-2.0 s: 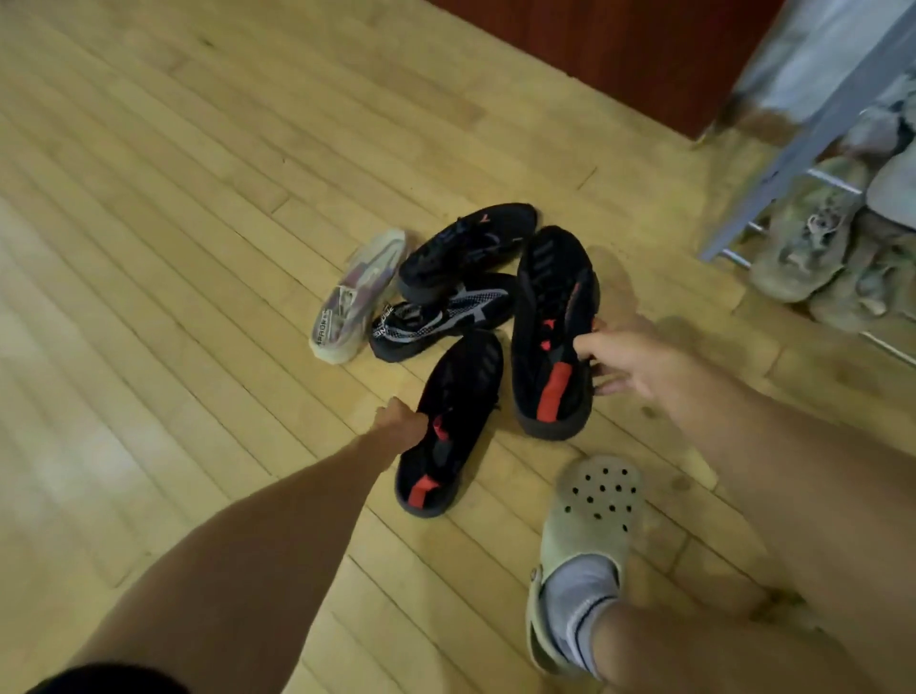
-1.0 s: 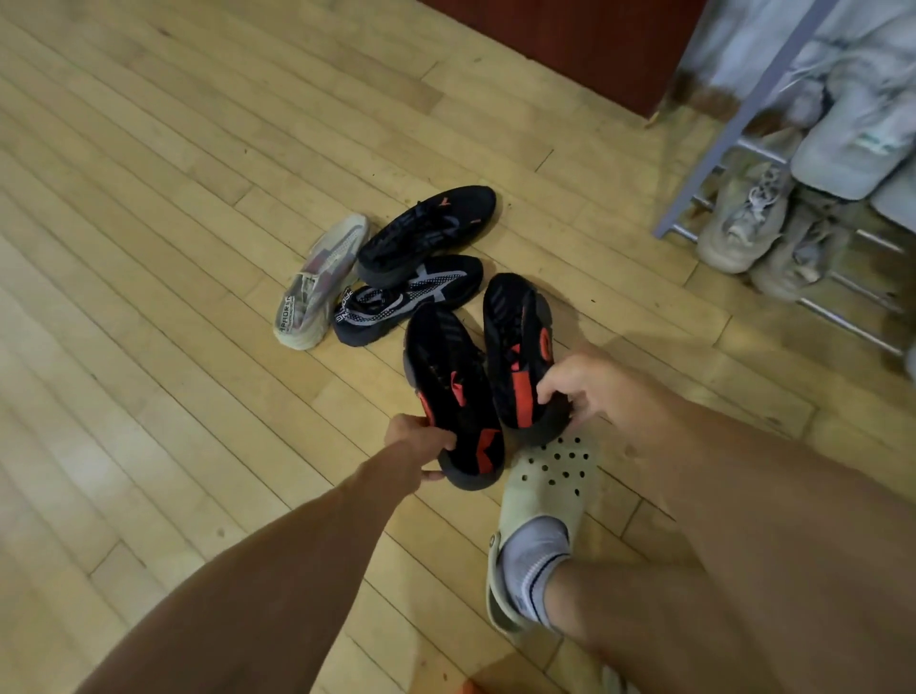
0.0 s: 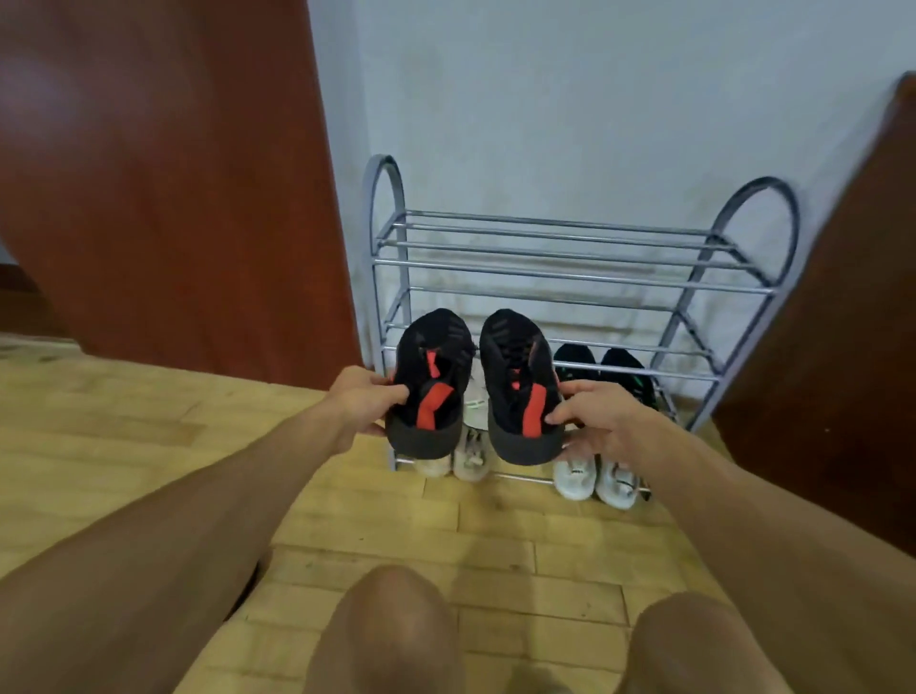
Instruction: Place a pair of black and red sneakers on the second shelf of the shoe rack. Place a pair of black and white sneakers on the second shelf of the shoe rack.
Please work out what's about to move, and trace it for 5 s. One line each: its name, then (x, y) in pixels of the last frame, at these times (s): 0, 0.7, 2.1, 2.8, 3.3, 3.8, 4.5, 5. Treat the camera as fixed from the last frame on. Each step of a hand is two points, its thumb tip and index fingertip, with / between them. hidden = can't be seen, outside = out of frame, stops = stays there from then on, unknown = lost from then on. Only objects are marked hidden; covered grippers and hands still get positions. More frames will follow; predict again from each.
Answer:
black sneaker with red heel tab: (429, 384) (445, 319) hidden hidden (441, 315) stops
black sneaker with red heel tab: (520, 386) (498, 325) hidden hidden (498, 320) stops
black and white patterned sneaker: (176, 627) (176, 627) (176, 627) (215, 622) (277, 580) (479, 457) outside (762, 691)
left hand: (405, 395)/(411, 395) (422, 319)/(424, 330) (96, 614)/(93, 626) (179, 675)/(174, 681) (279, 586)/(272, 594) (470, 507)/(465, 498) outside outside
right hand: (554, 430)/(537, 399) (511, 336)/(514, 322) (185, 549)/(198, 555) (251, 592)/(255, 597) (326, 535)/(335, 541) (588, 482)/(587, 484) outside outside

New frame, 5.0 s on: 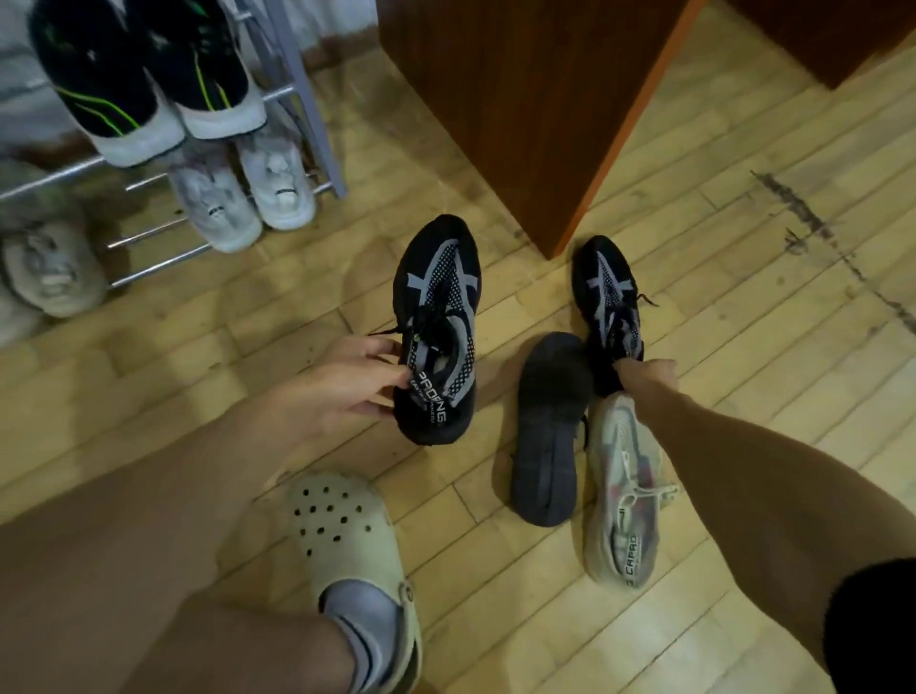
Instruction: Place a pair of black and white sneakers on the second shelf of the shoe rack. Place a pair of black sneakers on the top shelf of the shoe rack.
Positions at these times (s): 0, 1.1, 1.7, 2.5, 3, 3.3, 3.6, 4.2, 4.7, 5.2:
black and white patterned sneaker: (437, 329) (380, 291) outside outside outside outside stops
black and white patterned sneaker: (608, 312) (543, 336) (108, 85) outside outside outside stops
black sneaker with orange marks: (550, 428) (550, 428) (550, 428) (550, 428) (550, 428) (550, 428) (550, 428) (513, 423) (481, 418) (446, 416)
left hand: (411, 376)/(417, 358) (357, 352)/(355, 330) outside outside outside outside (483, 280)/(494, 267) (433, 432)/(433, 418) (396, 439)/(401, 426) (365, 414)/(378, 414)
right hand: (614, 365)/(639, 373) (542, 375)/(561, 367) (177, 165)/(195, 136) outside outside (282, 62)/(305, 78) (528, 252)/(534, 265) (512, 455)/(537, 435) (516, 447)/(539, 418) (464, 452)/(472, 448)

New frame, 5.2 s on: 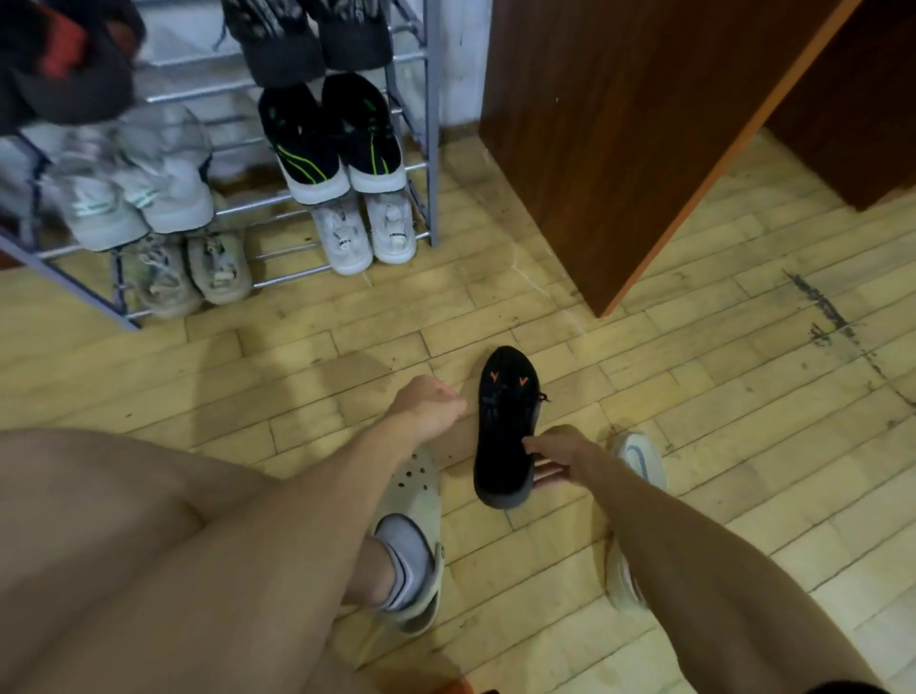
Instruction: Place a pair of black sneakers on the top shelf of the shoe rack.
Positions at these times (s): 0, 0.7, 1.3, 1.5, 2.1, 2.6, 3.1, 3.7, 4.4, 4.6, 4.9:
black sneaker with orange marks: (507, 425) (115, 170) outside outside (20, 462) (35, 449) outside outside outside outside outside
left hand: (461, 401)/(466, 405) outside outside outside outside outside outside outside outside outside outside
right hand: (518, 457)/(522, 458) (147, 173)/(153, 162) outside outside (43, 498)/(50, 477) (71, 468)/(65, 451) outside outside outside outside outside

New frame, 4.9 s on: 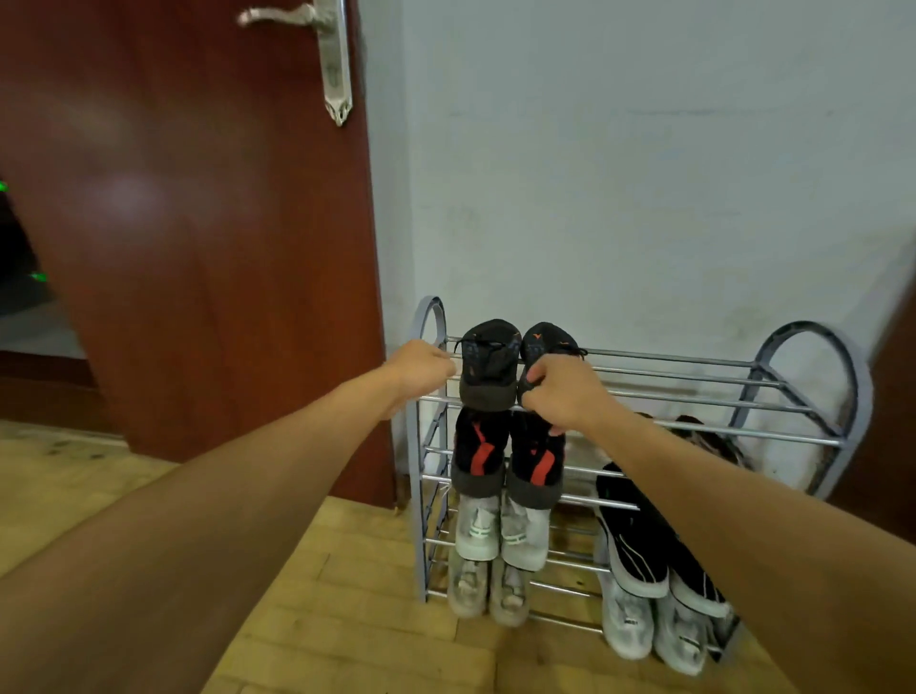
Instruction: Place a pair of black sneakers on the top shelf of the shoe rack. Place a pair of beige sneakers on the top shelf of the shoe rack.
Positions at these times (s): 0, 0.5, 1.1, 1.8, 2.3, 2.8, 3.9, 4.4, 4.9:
beige sneaker: outside outside outside outside (441, 597) outside outside outside (696, 497)
left hand: (451, 369)/(464, 369) (127, 590)/(137, 576) outside outside (432, 633)/(409, 629) outside outside outside (671, 582)/(657, 541)
right hand: (533, 399)/(531, 395) (188, 625)/(200, 610) outside outside (563, 635)/(573, 646) outside outside outside outside

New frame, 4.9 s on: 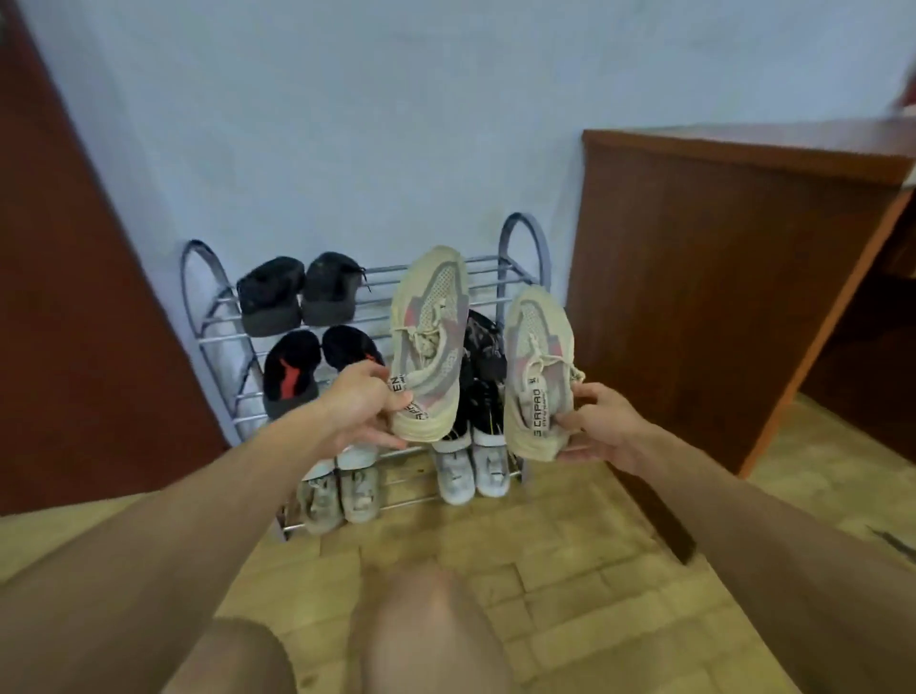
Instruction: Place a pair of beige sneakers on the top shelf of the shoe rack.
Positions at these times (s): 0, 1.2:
beige sneaker: (428, 343) (440, 270)
beige sneaker: (538, 373) (484, 255)
left hand: (410, 401)/(401, 379) (445, 273)/(436, 288)
right hand: (551, 426)/(556, 400) (512, 277)/(505, 279)

